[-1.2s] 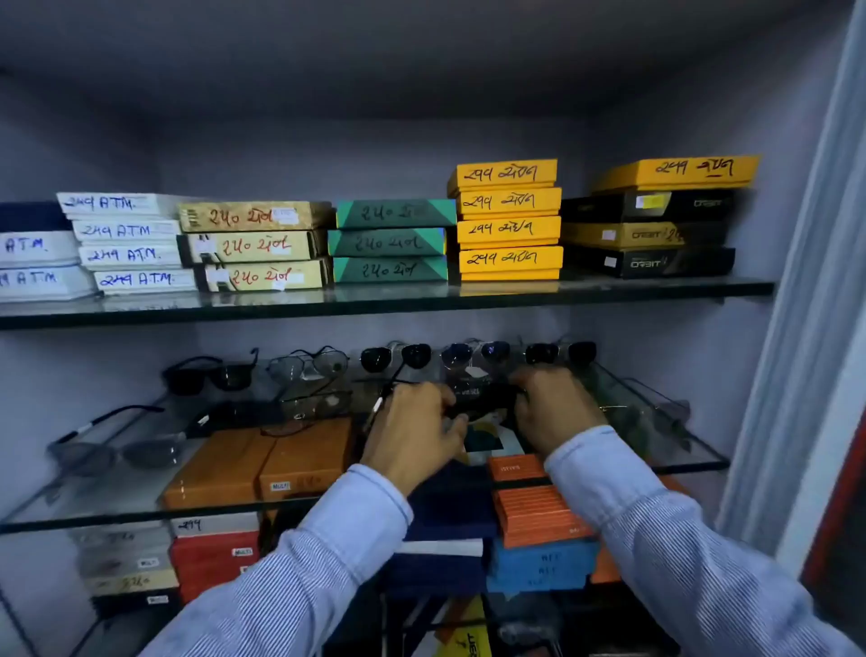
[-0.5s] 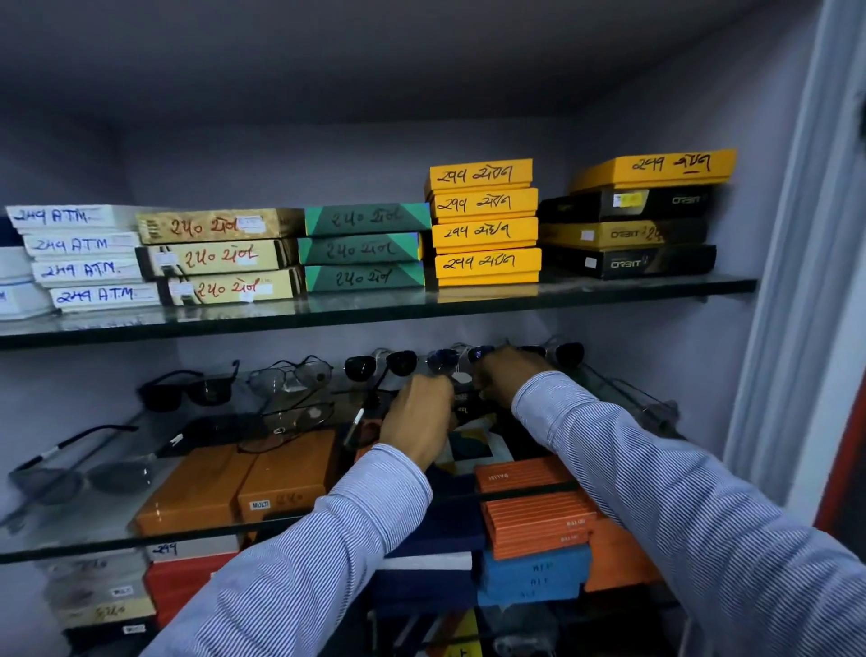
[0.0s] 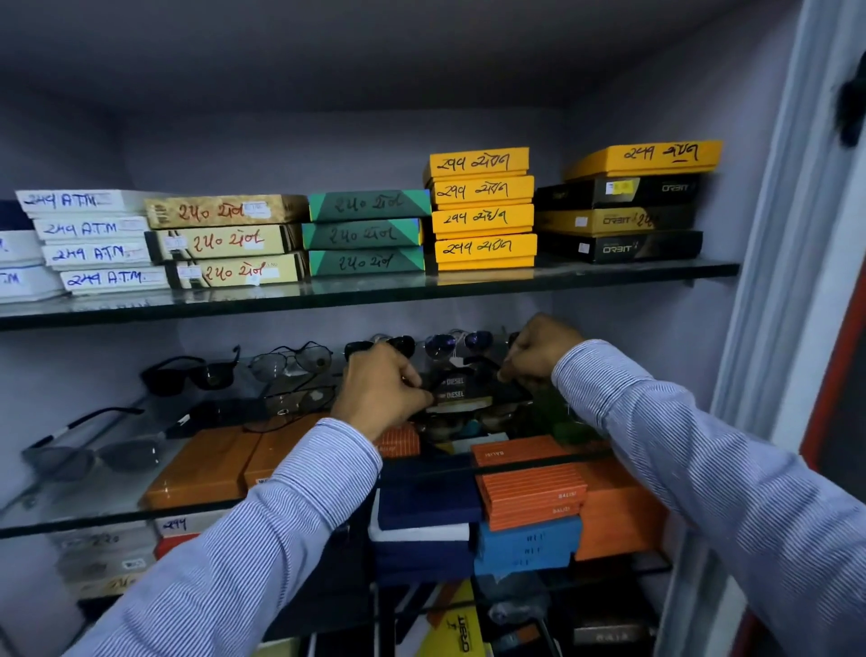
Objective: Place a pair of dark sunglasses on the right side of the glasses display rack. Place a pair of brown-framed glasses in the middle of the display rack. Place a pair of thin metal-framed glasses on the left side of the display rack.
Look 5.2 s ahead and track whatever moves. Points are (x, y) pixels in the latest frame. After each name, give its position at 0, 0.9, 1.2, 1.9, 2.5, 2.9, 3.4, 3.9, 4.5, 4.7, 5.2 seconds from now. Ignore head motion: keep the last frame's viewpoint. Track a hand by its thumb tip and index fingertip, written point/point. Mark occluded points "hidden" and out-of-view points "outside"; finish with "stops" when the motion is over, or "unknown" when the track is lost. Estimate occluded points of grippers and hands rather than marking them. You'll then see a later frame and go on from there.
dark sunglasses: (471, 423) (491, 418) (493, 414) hidden hidden hidden hidden hidden hidden hidden hidden
brown-framed glasses: hidden hidden hidden (372, 410) (369, 427) (385, 431) (384, 428) (372, 430) stops
thin metal-framed glasses: (290, 410) (290, 410) (290, 410) (290, 410) hidden hidden hidden hidden (315, 403) (323, 400) (297, 389)
left hand: (425, 398)/(421, 389) (441, 386)/(442, 387) (441, 381)/(431, 388) (370, 406)/(355, 399) (305, 400)/(307, 399) (317, 408)/(317, 404) (318, 408)/(317, 405) (290, 392)/(279, 388) (258, 407)/(260, 392) (252, 400)/(262, 387) (228, 383)/(237, 368)
right hand: (499, 376)/(511, 375) (522, 387)/(539, 370) (514, 376)/(536, 366) (399, 381)/(396, 370) (403, 385)/(425, 371) (407, 401)/(428, 378) (411, 399)/(430, 377) (397, 379)/(413, 372) (308, 377)/(322, 378) (305, 387)/(325, 381) (295, 373)/(294, 377)

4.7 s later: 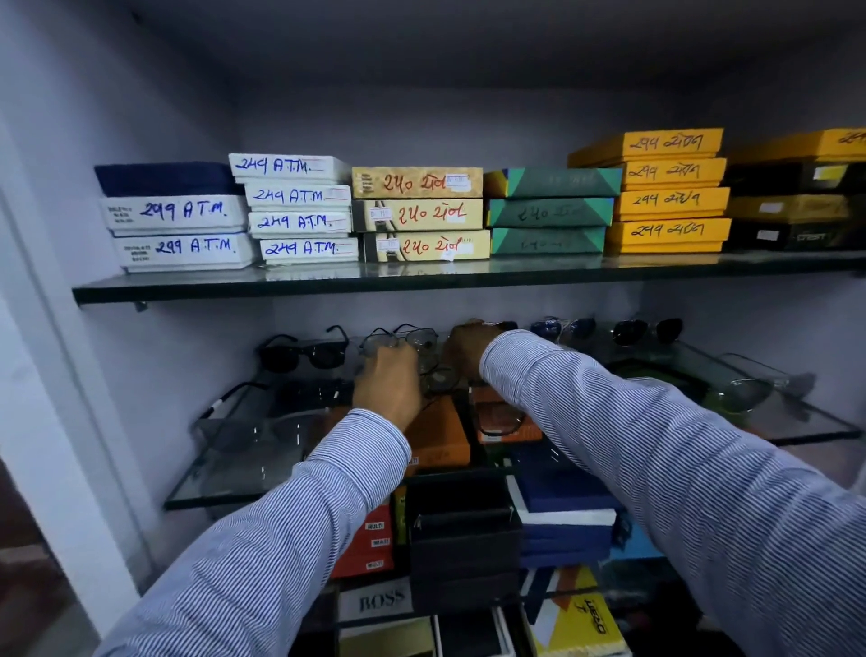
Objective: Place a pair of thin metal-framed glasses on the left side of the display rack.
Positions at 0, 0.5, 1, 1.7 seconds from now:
thin metal-framed glasses: (433, 382) (415, 371) (384, 374) (401, 406)
left hand: (398, 378)/(402, 367) (387, 360)/(394, 346) (360, 341)/(369, 329) (341, 374)/(335, 371)
right hand: (444, 368)/(454, 363) (443, 353)/(437, 357) (405, 390)/(405, 385) (442, 361)/(459, 348)

